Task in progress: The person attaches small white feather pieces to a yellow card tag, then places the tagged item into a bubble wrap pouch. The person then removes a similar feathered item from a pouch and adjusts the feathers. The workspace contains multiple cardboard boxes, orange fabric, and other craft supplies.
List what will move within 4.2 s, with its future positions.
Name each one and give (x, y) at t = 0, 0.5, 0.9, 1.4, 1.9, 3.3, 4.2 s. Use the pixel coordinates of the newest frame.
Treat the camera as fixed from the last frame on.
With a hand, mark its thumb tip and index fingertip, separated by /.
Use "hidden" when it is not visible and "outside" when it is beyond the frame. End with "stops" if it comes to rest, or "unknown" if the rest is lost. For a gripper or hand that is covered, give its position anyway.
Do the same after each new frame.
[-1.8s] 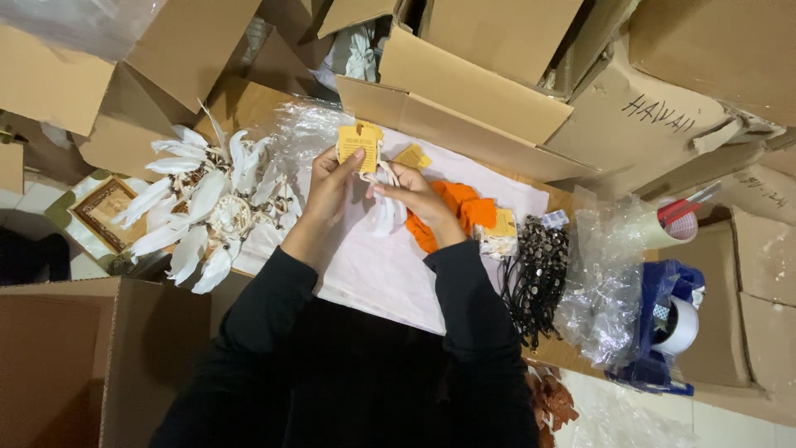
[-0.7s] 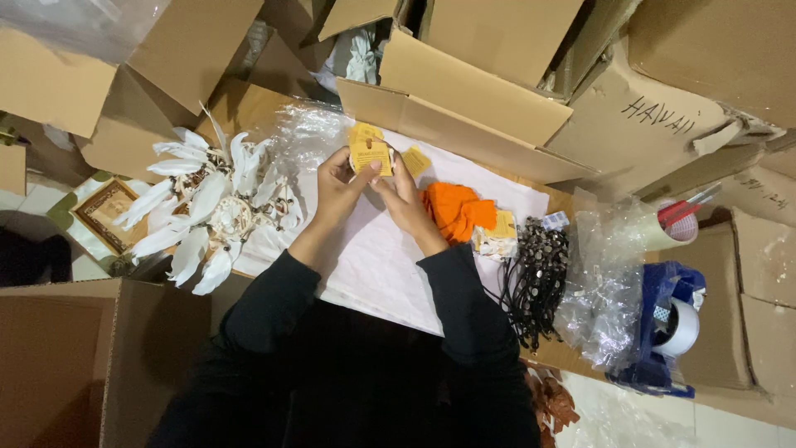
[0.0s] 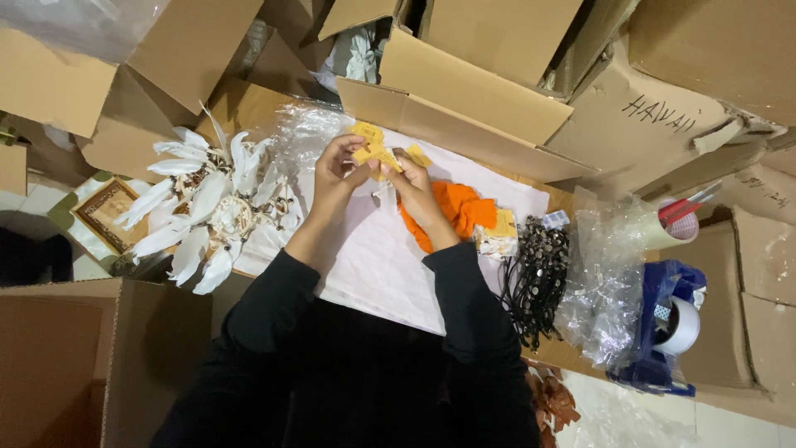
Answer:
left hand: (383, 160)/(364, 138) (379, 169)/(371, 158) (367, 151)/(359, 146) (362, 149)/(362, 144) (365, 147)/(356, 143) (353, 142)/(358, 139) (385, 162)/(364, 142)
right hand: (382, 164)/(373, 159) (385, 159)/(390, 144) (379, 166)/(377, 158) (386, 163)/(380, 148) (374, 173)/(371, 176) (386, 165)/(380, 162) (392, 159)/(392, 149)

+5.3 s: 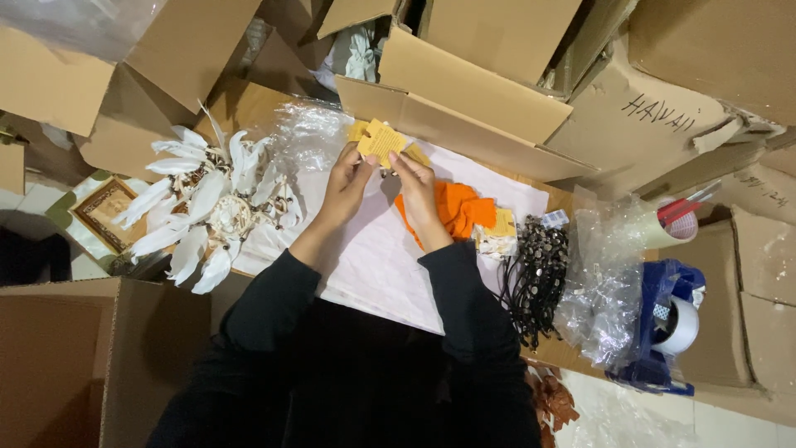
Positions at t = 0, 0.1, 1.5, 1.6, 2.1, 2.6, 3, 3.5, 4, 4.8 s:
white feather dreamcatcher with yellow card tag: (381, 147) (377, 148) (368, 153) (375, 148) (379, 146) (380, 153) (382, 163) (401, 152) (395, 156) (394, 156)
left hand: (375, 156)/(383, 151) (381, 161)/(380, 147) (366, 150)/(368, 151) (377, 157)/(381, 151) (375, 157)/(376, 136) (380, 169)/(381, 150) (369, 178)/(377, 149) (363, 171)/(365, 163) (364, 147)/(388, 153) (371, 149)/(395, 162)
right hand: (386, 149)/(379, 145) (384, 152)/(378, 150) (396, 155)/(376, 157) (403, 152)/(386, 152) (388, 158)/(388, 133) (385, 163)/(405, 126) (385, 163)/(386, 144) (404, 147)/(405, 131) (399, 150)/(399, 141) (398, 152)/(397, 144)

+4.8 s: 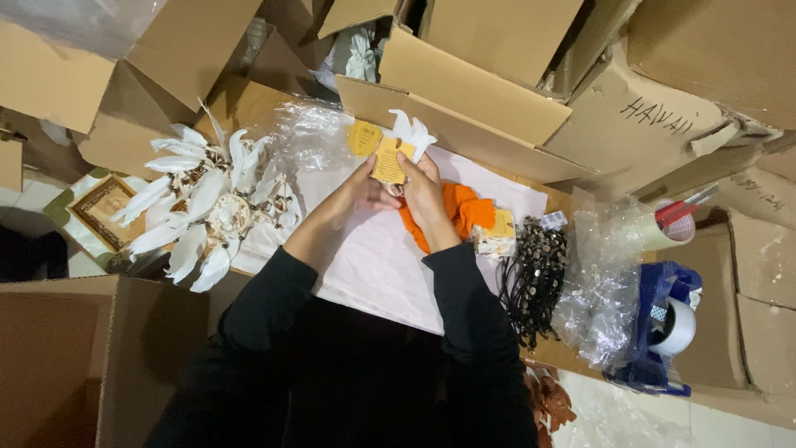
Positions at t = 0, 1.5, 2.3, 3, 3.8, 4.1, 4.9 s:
white feather dreamcatcher with yellow card tag: (394, 157) (392, 159) (384, 170) (380, 163) (396, 149) (396, 148) (364, 181)
left hand: (371, 149)/(395, 163) (359, 146)/(382, 148) (373, 162)/(370, 142) (355, 156)/(339, 123) (382, 162)/(380, 164) (380, 159)/(377, 160) (347, 143)/(370, 133)
right hand: (398, 153)/(397, 145) (398, 148)/(394, 146) (384, 163)/(385, 159) (383, 158)/(385, 142) (403, 148)/(401, 139) (402, 146)/(393, 140) (365, 176)/(359, 171)

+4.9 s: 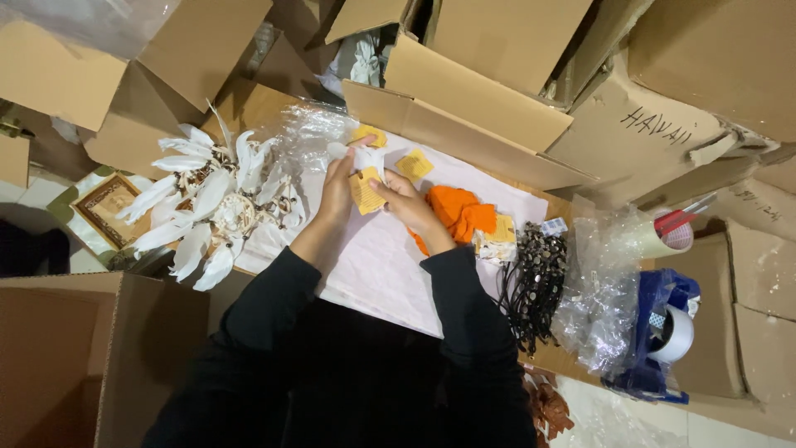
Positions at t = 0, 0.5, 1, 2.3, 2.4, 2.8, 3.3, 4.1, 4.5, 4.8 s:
white feather dreamcatcher with yellow card tag: (367, 184) (390, 157) (385, 160) (375, 151) (385, 161) (393, 173) (394, 176) (401, 184) stops
left hand: (352, 147)/(374, 137) (388, 170)/(380, 145) (392, 170)/(394, 165) (377, 155)/(380, 154) (388, 168)/(389, 166) (396, 182)/(399, 172) (394, 185)/(396, 179) (399, 194)/(406, 188) (402, 196)/(410, 188) (405, 198)/(412, 190)
right hand: (369, 180)/(362, 175) (394, 156)/(386, 148) (389, 155)/(384, 164) (404, 153)/(402, 166) (405, 163)/(403, 173) (403, 166)/(401, 167) (404, 153)/(401, 161) (402, 159)/(405, 160) (405, 154)/(407, 156) (410, 151)/(411, 161)

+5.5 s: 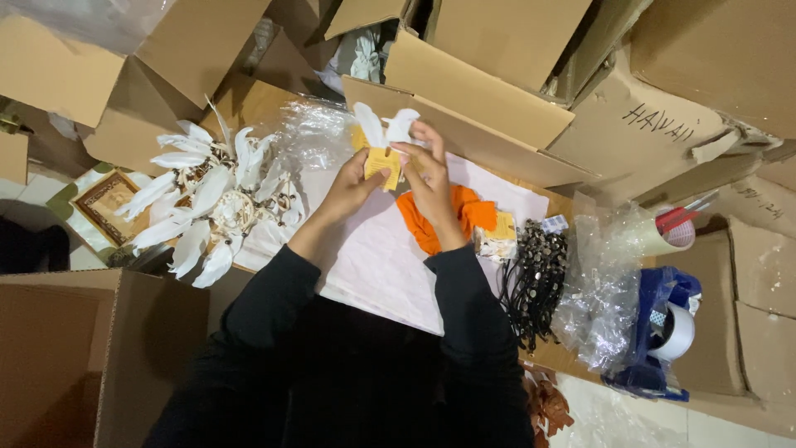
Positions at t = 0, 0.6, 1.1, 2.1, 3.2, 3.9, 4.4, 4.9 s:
white feather dreamcatcher with yellow card tag: (384, 159) (389, 165) (391, 163) (381, 153) (390, 148) (396, 154) (404, 152) (405, 169)
left hand: (389, 170)/(390, 152) (383, 177)/(369, 161) (391, 174)/(379, 161) (370, 147)/(361, 156) (370, 148)/(367, 144) (381, 160)/(384, 147) (381, 166)/(380, 149) (395, 186)/(392, 167)
right hand: (402, 156)/(392, 143) (392, 162)/(391, 135) (397, 157)/(393, 140) (396, 157)/(390, 136) (413, 155)/(419, 124) (416, 152)/(420, 121) (428, 146)/(447, 119) (415, 147)/(420, 128)

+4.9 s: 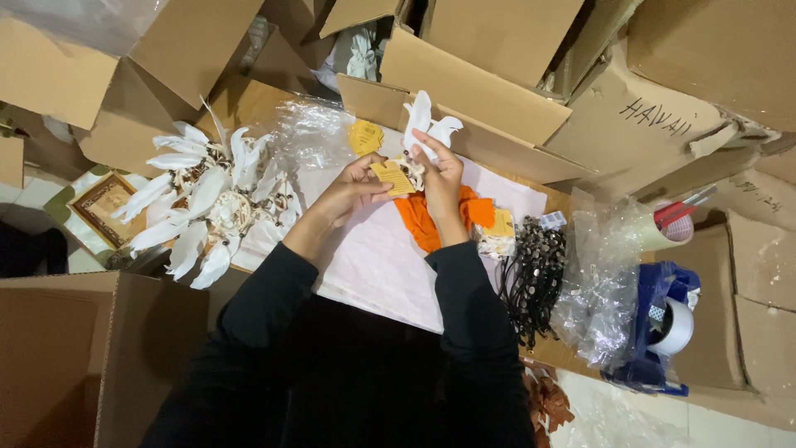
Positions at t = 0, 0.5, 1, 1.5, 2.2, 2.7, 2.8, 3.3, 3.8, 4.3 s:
white feather dreamcatcher with yellow card tag: (402, 168) (395, 168) (387, 169) (393, 163) (388, 154) (387, 154) (385, 155) (380, 151) (382, 154) (383, 159)
left hand: (392, 185)/(389, 166) (384, 182)/(387, 164) (376, 190)/(392, 165) (377, 180)/(385, 158) (381, 172)/(382, 153) (381, 173)/(381, 152) (381, 172)/(381, 151) (377, 173)/(371, 147) (370, 164)/(372, 144) (371, 167)/(374, 143)
right hand: (411, 146)/(417, 127) (394, 158)/(397, 133) (376, 166)/(382, 141) (403, 156)/(412, 129) (390, 164)/(398, 128) (376, 168)/(386, 132) (380, 167)/(387, 135) (374, 173)/(380, 138) (364, 176)/(376, 137) (374, 170)/(383, 135)

